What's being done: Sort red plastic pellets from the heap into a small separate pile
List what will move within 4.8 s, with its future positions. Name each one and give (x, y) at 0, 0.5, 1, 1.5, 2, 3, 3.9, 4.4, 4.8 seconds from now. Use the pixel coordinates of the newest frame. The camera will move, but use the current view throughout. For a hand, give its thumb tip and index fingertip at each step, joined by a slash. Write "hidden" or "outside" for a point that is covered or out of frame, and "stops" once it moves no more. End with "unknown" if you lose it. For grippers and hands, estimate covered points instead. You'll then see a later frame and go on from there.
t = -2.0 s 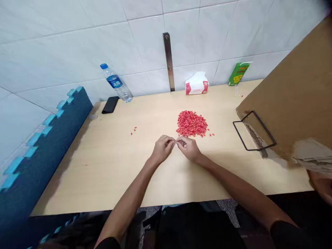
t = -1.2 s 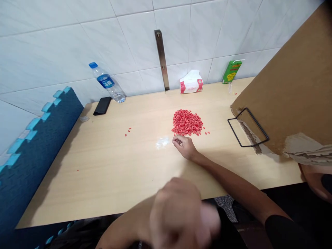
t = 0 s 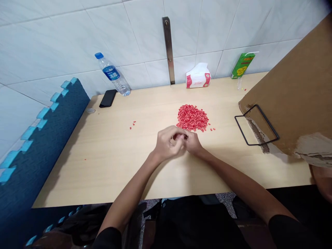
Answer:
left hand: (183, 140)/(186, 141) (177, 138)/(180, 135) (176, 135)/(177, 136) (175, 136)/(177, 137) (175, 136)/(177, 137) (177, 137)/(179, 136) stops

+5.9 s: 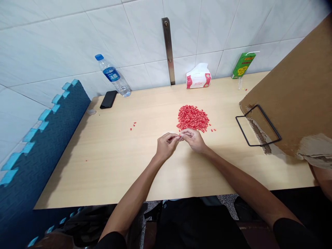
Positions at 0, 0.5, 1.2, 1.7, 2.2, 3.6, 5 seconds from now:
red plastic pellet: (180, 136) (157, 127) (129, 138) stops
left hand: (179, 138)/(180, 138) (156, 128)/(158, 127) (172, 134)/(173, 132) (174, 135)/(176, 134) (173, 136)/(175, 136) (171, 135)/(174, 135) (196, 156)/(197, 160)
right hand: (181, 135)/(180, 135) (182, 135)/(180, 133) (187, 131)/(178, 131) (184, 135)/(175, 134) (182, 136)/(174, 135) (184, 134)/(174, 135) (191, 128)/(191, 128)

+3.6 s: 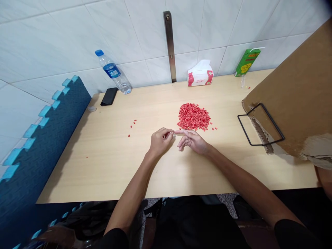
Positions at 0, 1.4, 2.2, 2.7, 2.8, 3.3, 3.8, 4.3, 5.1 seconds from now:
red plastic pellet: hidden hidden hidden hidden hidden hidden (194, 121) (191, 123) (186, 126)
left hand: (172, 133)/(174, 133) (197, 155)/(198, 158) (178, 137)/(178, 135) (177, 137)/(177, 132) (178, 139)/(178, 134) (181, 138)/(181, 137) (185, 137)/(188, 134) (176, 138)/(177, 132) (143, 119)/(143, 117)
right hand: (185, 132)/(174, 133) (192, 127)/(192, 127) (188, 128)/(188, 129) (187, 130)/(185, 130) (187, 130)/(185, 130) (188, 129)/(186, 129) (195, 123)/(193, 122) (192, 125)/(189, 124) (187, 128)/(185, 127)

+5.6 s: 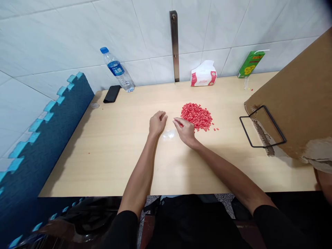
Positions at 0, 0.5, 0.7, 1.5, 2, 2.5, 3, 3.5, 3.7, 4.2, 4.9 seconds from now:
red plastic pellet: (174, 120) (176, 124) (177, 122) (177, 122) (175, 124) (177, 123) (175, 125) (173, 127) (172, 128) (170, 130) (168, 129)
left hand: (166, 116)/(166, 113) (166, 124)/(164, 114) (166, 122)/(166, 115) (159, 119)/(161, 118) (151, 114)/(152, 120) (149, 117)/(152, 119) (172, 139)/(171, 133) (167, 132)/(167, 133) (167, 131)/(168, 132) (167, 128)/(169, 129) (168, 129)/(169, 130)
right hand: (175, 122)/(173, 120) (178, 123)/(177, 123) (180, 122)/(179, 122) (179, 123)/(179, 123) (176, 125)/(175, 124) (178, 125)/(177, 123) (177, 127)/(173, 126) (175, 129)/(172, 129) (174, 130)/(171, 130) (171, 132)/(170, 131) (169, 133)/(168, 131)

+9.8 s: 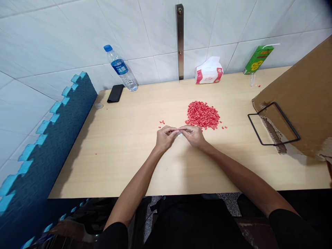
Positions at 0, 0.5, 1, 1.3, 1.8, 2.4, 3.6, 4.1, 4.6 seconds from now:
red plastic pellet: (178, 129) (179, 129) (179, 129) (179, 129) (179, 129) (179, 129) (179, 130) (155, 123) (157, 123)
left hand: (179, 131)/(178, 131) (178, 131)/(178, 131) (179, 131)/(178, 131) (179, 131)/(178, 131) (179, 131)/(178, 131) (179, 131)/(178, 131) (179, 131)/(179, 131) (157, 123)/(157, 123) (182, 136)/(182, 134)
right hand: (181, 131)/(177, 130) (181, 131)/(177, 130) (181, 131)/(177, 130) (181, 131)/(177, 130) (181, 131)/(177, 130) (181, 131)/(177, 130) (181, 132)/(177, 131) (188, 124)/(188, 124) (189, 123)/(189, 125)

